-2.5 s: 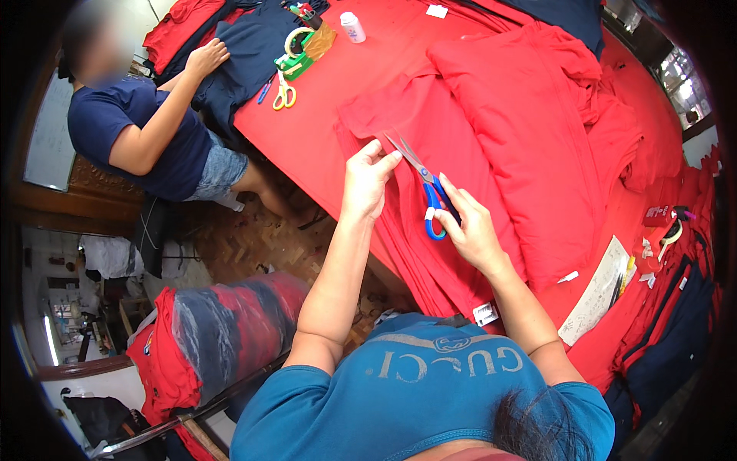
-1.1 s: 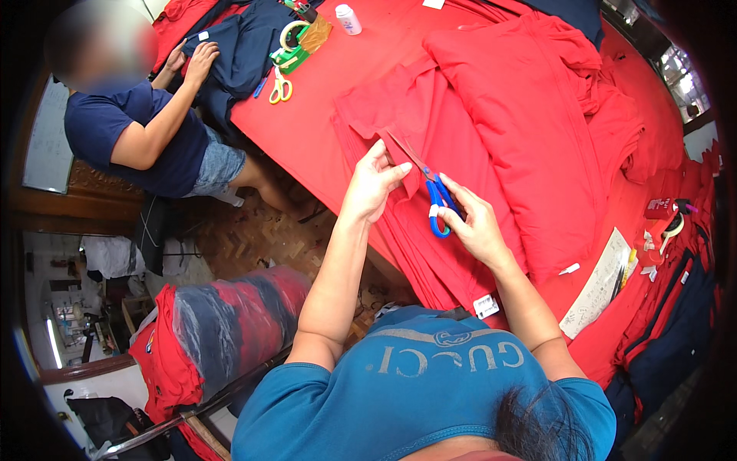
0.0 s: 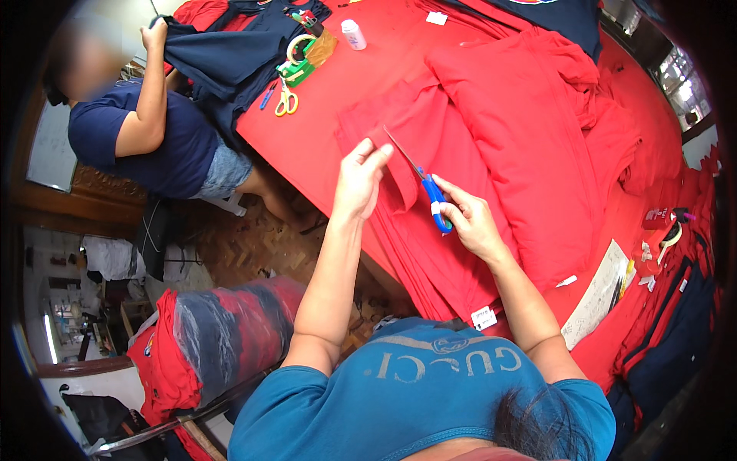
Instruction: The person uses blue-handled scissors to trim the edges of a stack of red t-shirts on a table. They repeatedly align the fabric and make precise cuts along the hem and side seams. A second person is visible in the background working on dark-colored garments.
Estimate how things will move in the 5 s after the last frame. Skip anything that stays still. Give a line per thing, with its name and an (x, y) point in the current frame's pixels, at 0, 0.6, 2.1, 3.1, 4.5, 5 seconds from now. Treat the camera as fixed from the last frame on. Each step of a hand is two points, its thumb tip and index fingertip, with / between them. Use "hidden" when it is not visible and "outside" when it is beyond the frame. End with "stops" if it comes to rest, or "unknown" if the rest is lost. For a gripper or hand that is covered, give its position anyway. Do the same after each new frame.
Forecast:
blue-handled scissors: (426, 184) (422, 177) (467, 294) (589, 276) (589, 276) (580, 272)
red t-shirt: (435, 194) (435, 188) (436, 194) (530, 172) (504, 179) (526, 194)
left hand: (388, 151)/(384, 128) (398, 157)/(391, 129) (334, 135)/(346, 123) (509, 65)/(491, 59) (461, 66)/(458, 54) (560, 84)/(553, 57)
right hand: (440, 209)/(436, 184) (437, 199)/(436, 168) (482, 314)/(479, 282) (660, 255)/(661, 257) (555, 182)/(566, 175) (570, 284)/(585, 266)

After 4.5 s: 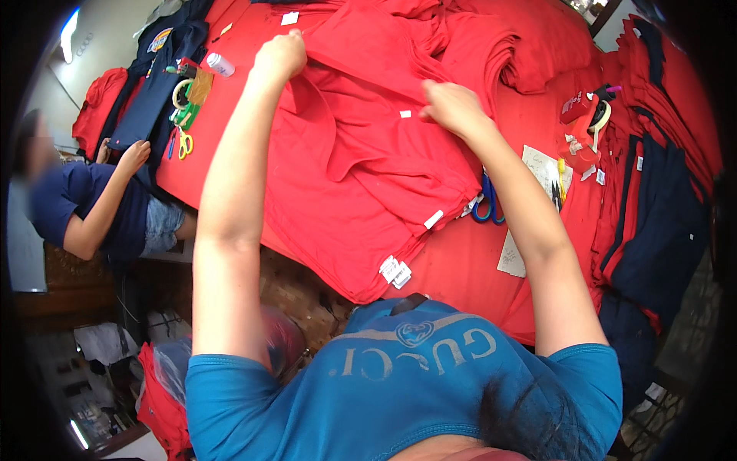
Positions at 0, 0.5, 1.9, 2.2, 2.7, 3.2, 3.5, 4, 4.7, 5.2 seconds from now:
blue-handled scissors: (486, 196) (484, 189) (391, 320) (382, 311) (377, 307) (370, 309) (369, 310) (363, 307) (359, 294) (346, 292)
red t-shirt: (374, 133) (391, 123) (411, 118) stops
red t-shirt: (328, 225) (328, 225) (313, 220) (307, 219) (303, 222) stops
left hand: (296, 52)/(293, 42) (368, 18)/outside (352, 268)/(351, 263) (342, 261)/(340, 259) (343, 265)/(344, 251) (343, 263)/(345, 251) (343, 263)/(345, 248) (345, 269)/(344, 246) (341, 261)/(340, 240) (333, 256)/(333, 239)
right hand: (430, 113)/(439, 101) (493, 207)/(504, 183) (411, 326)/(416, 291) (404, 320)/(407, 288) (400, 314)/(401, 282) (396, 315)/(398, 283) (398, 316)/(395, 285) (395, 313)/(389, 281) (389, 303)/(385, 272) (381, 302)/(380, 267)

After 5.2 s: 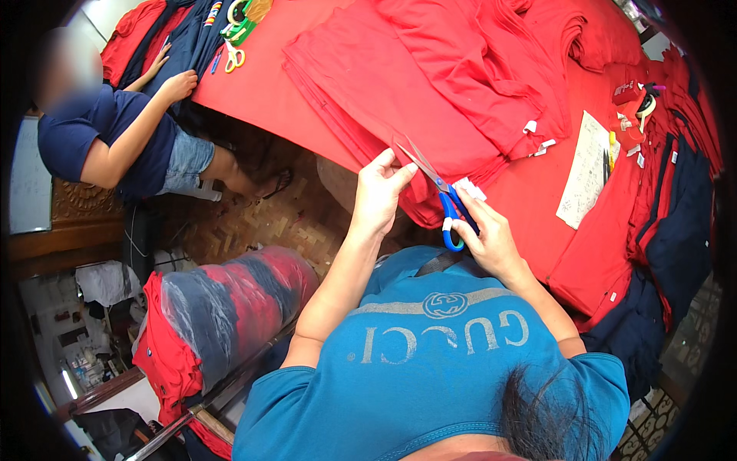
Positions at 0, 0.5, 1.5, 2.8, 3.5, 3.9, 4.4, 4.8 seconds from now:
blue-handled scissors: (444, 191) (443, 194) (420, 146) (403, 116) (397, 105) (385, 96) stops
red t-shirt: (394, 115) (393, 113) (385, 99) (380, 88) (378, 83) stops
left hand: (416, 165)/(416, 149) (421, 168)/(417, 147) (401, 134)/(390, 99) (375, 103)/(367, 73) (368, 83)/(363, 61) (358, 77)/(352, 55) (364, 77)/(355, 53) (350, 66)/(346, 47)
right hand: (455, 224)/(459, 186) (457, 218)/(457, 182) (435, 171)/(433, 141) (418, 141)/(417, 110) (415, 124)/(407, 103) (403, 117)/(399, 91) stops

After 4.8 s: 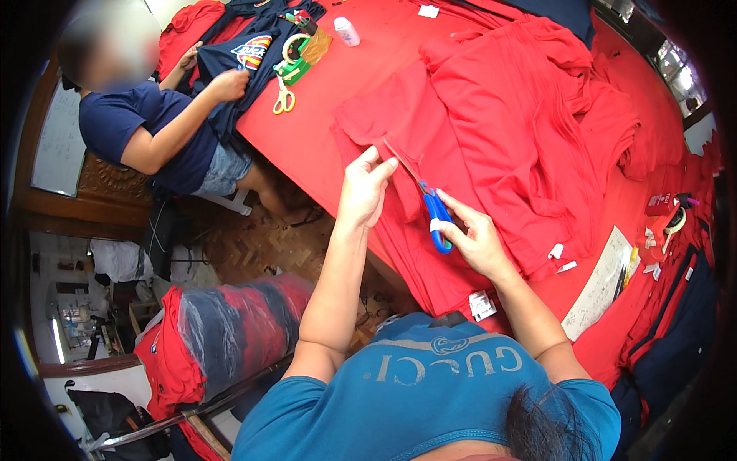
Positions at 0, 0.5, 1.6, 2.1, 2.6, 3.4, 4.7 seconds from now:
blue-handled scissors: (428, 196) (421, 179) (416, 159) (417, 158) (417, 161) (427, 158) (482, 257)
red t-shirt: (423, 181) (423, 178) (419, 185) (419, 185) (419, 184) (419, 182) (427, 196)
left hand: (398, 163)/(397, 138) (392, 150)/(390, 125) (389, 142)/(384, 118) (387, 139)/(386, 115) (376, 130)/(377, 113) (361, 118)/(364, 111) (378, 156)/(370, 137)
right hand: (441, 223)/(439, 192) (436, 205)/(434, 173) (430, 187)/(431, 158) (429, 186)/(431, 153) (431, 190)/(433, 157) (438, 185)/(435, 157) (477, 284)/(487, 243)

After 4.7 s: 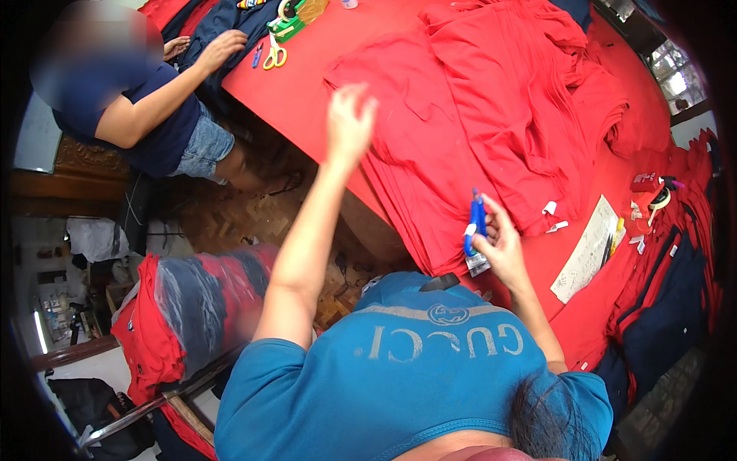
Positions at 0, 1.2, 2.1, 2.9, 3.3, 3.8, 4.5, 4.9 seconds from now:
blue-handled scissors: (477, 211) (428, 230) (553, 217) (441, 181) (443, 183) (399, 95) (338, 44) hidden
red t-shirt: (420, 150) (418, 148) (510, 118) stops
red t-shirt: hidden hidden (423, 157) (420, 164) (416, 153) (415, 161) (411, 156) (414, 174)
left hand: (373, 107)/(366, 89) (426, 253)/(423, 241) (363, 147)/(355, 144) (436, 259)/(421, 268) (441, 256)/(431, 254) (439, 269)/(439, 260) (430, 269)/(436, 276) (416, 261)/(429, 263)
right hand: (472, 238)/(482, 198) (451, 247)/(437, 221) (550, 224)/(559, 195) (448, 203)/(449, 176) (450, 201)/(447, 175) (401, 113)/(401, 95) (339, 51)/(338, 45) (354, 49)/(349, 48)

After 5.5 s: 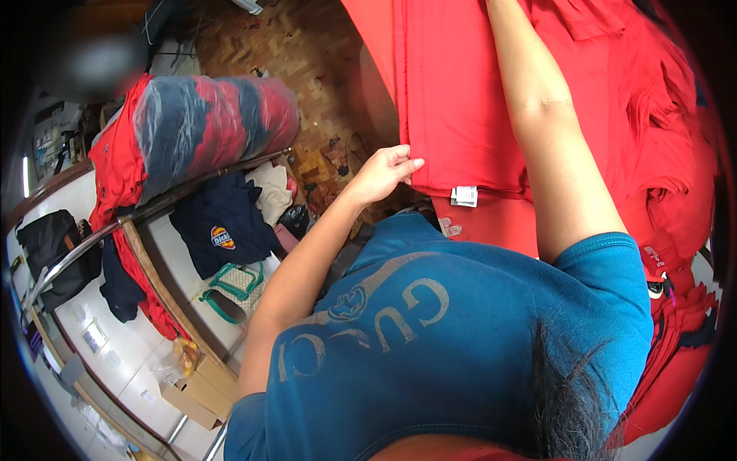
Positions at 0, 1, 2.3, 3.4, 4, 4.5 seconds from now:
blue-handled scissors: hidden (475, 198) (470, 197) (449, 199) (449, 202) (457, 191)
red t-shirt: (455, 81) (476, 77) (476, 71) (482, 86) (476, 88) (475, 91)
left hand: (423, 159)/(425, 163) (448, 151)/(458, 136) (448, 145)/(456, 132) (443, 154)/(459, 138) (446, 158)/(463, 140) (448, 154)/(468, 128)
right hand: outside (473, 240)/(490, 203) (466, 236)/(480, 198) (429, 231)/(462, 204) (432, 229)/(455, 206) (449, 222)/(463, 192)

